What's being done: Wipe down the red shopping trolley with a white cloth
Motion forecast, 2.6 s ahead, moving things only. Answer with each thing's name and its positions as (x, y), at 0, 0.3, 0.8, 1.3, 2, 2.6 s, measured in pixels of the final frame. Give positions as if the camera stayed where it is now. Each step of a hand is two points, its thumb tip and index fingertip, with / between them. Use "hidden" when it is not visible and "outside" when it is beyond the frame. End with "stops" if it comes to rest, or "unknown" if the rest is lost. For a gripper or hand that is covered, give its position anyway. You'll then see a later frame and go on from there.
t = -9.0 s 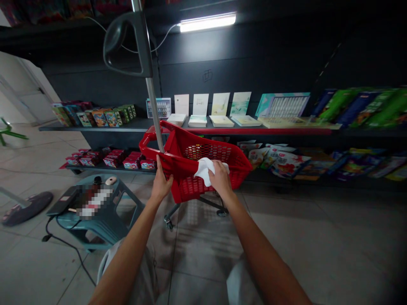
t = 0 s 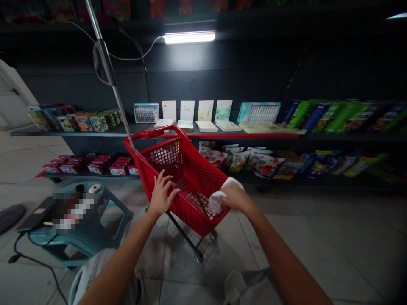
red shopping trolley: (180, 180) (188, 181) (190, 178) (185, 177) (184, 173) (181, 169)
white cloth: (223, 195) (203, 211) (205, 207) (187, 203) (179, 194) (181, 173)
left hand: (178, 189)/(176, 187) (175, 184)/(174, 184) (173, 177)/(176, 177) (165, 173)/(163, 167) (162, 183)/(168, 177) (179, 183)/(181, 177)
right hand: (221, 196)/(221, 198) (206, 216)/(205, 219) (207, 212)/(210, 211) (192, 205)/(190, 207) (179, 191)/(176, 187) (182, 175)/(182, 170)

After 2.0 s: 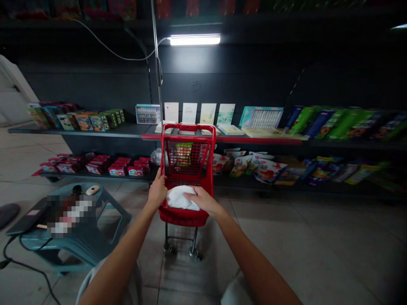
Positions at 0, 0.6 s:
white cloth: (182, 198) (183, 176)
left hand: (164, 186)/(169, 180) (182, 187)/(184, 181)
right hand: (182, 196)/(179, 192) (185, 179)/(185, 173)

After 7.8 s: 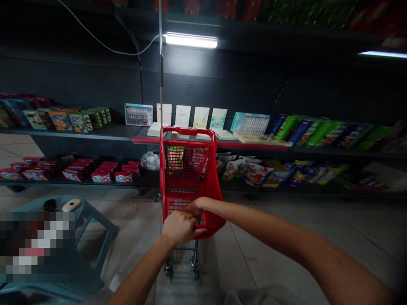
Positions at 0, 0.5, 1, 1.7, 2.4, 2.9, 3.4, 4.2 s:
red shopping trolley: (189, 184) (190, 184) (189, 182) (186, 188) (192, 193) (193, 191) (192, 194) (200, 193)
white cloth: hidden hidden hidden (200, 193) (192, 208) (191, 216) (172, 222) (221, 185)
left hand: (205, 232)/(191, 226) (206, 232)/(191, 227) (203, 233)/(190, 227) (189, 232)/(177, 235) (161, 212)/(157, 221) (192, 241)/(184, 246) (174, 236)/(164, 244) (168, 225)/(159, 228)

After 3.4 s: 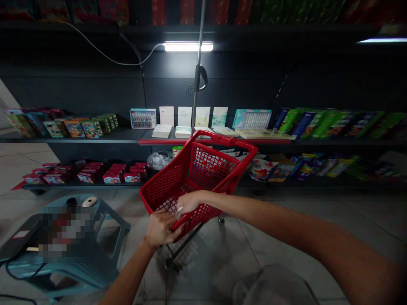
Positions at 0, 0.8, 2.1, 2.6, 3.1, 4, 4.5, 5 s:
red shopping trolley: (196, 186) (204, 186) (214, 184) (212, 186) (210, 184) (214, 183) (220, 183) (220, 184)
white cloth: (179, 212) (223, 178) (219, 176) (218, 177) (205, 183) (239, 190) (183, 205) (190, 205)
left hand: (181, 223)/(173, 229) (175, 215)/(168, 218) (88, 219)/(85, 211) (143, 205)/(149, 195) (171, 201)/(170, 192) (166, 205)/(166, 184) (168, 205)/(167, 185) (169, 208)/(172, 185)
right hand: (185, 213)/(184, 218) (230, 175)/(228, 179) (225, 171)/(222, 173) (225, 172)/(222, 172) (204, 176)/(203, 177) (228, 194)/(235, 189) (175, 208)/(180, 201) (188, 202)/(192, 201)

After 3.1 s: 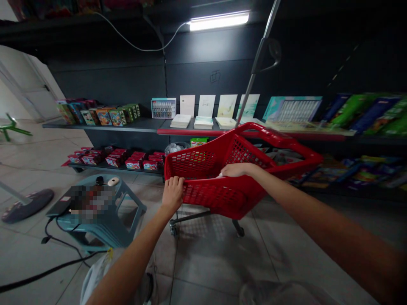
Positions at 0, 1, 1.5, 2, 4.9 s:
red shopping trolley: (226, 178) (231, 177) (237, 178) stops
white cloth: (220, 176) (259, 188) (195, 195) (202, 197) (211, 205)
left hand: (183, 190)/(183, 181) (178, 193)/(179, 173) (180, 193)/(180, 174) (181, 196)/(185, 174) (187, 195)/(184, 174)
right hand: (220, 169)/(219, 170) (246, 191)/(255, 187) (186, 197)/(193, 191) (200, 193)/(205, 193) (199, 197)/(205, 200)

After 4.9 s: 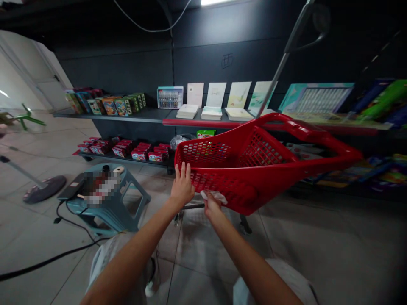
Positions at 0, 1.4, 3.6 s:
red shopping trolley: (247, 171) (243, 168) (229, 162)
white cloth: (215, 197) (317, 182) (257, 204)
left hand: (190, 186)/(189, 164) (187, 176)/(184, 159) (250, 198)/(228, 166)
right hand: (204, 189)/(210, 192) (313, 184)/(323, 180) (283, 186)/(272, 180)

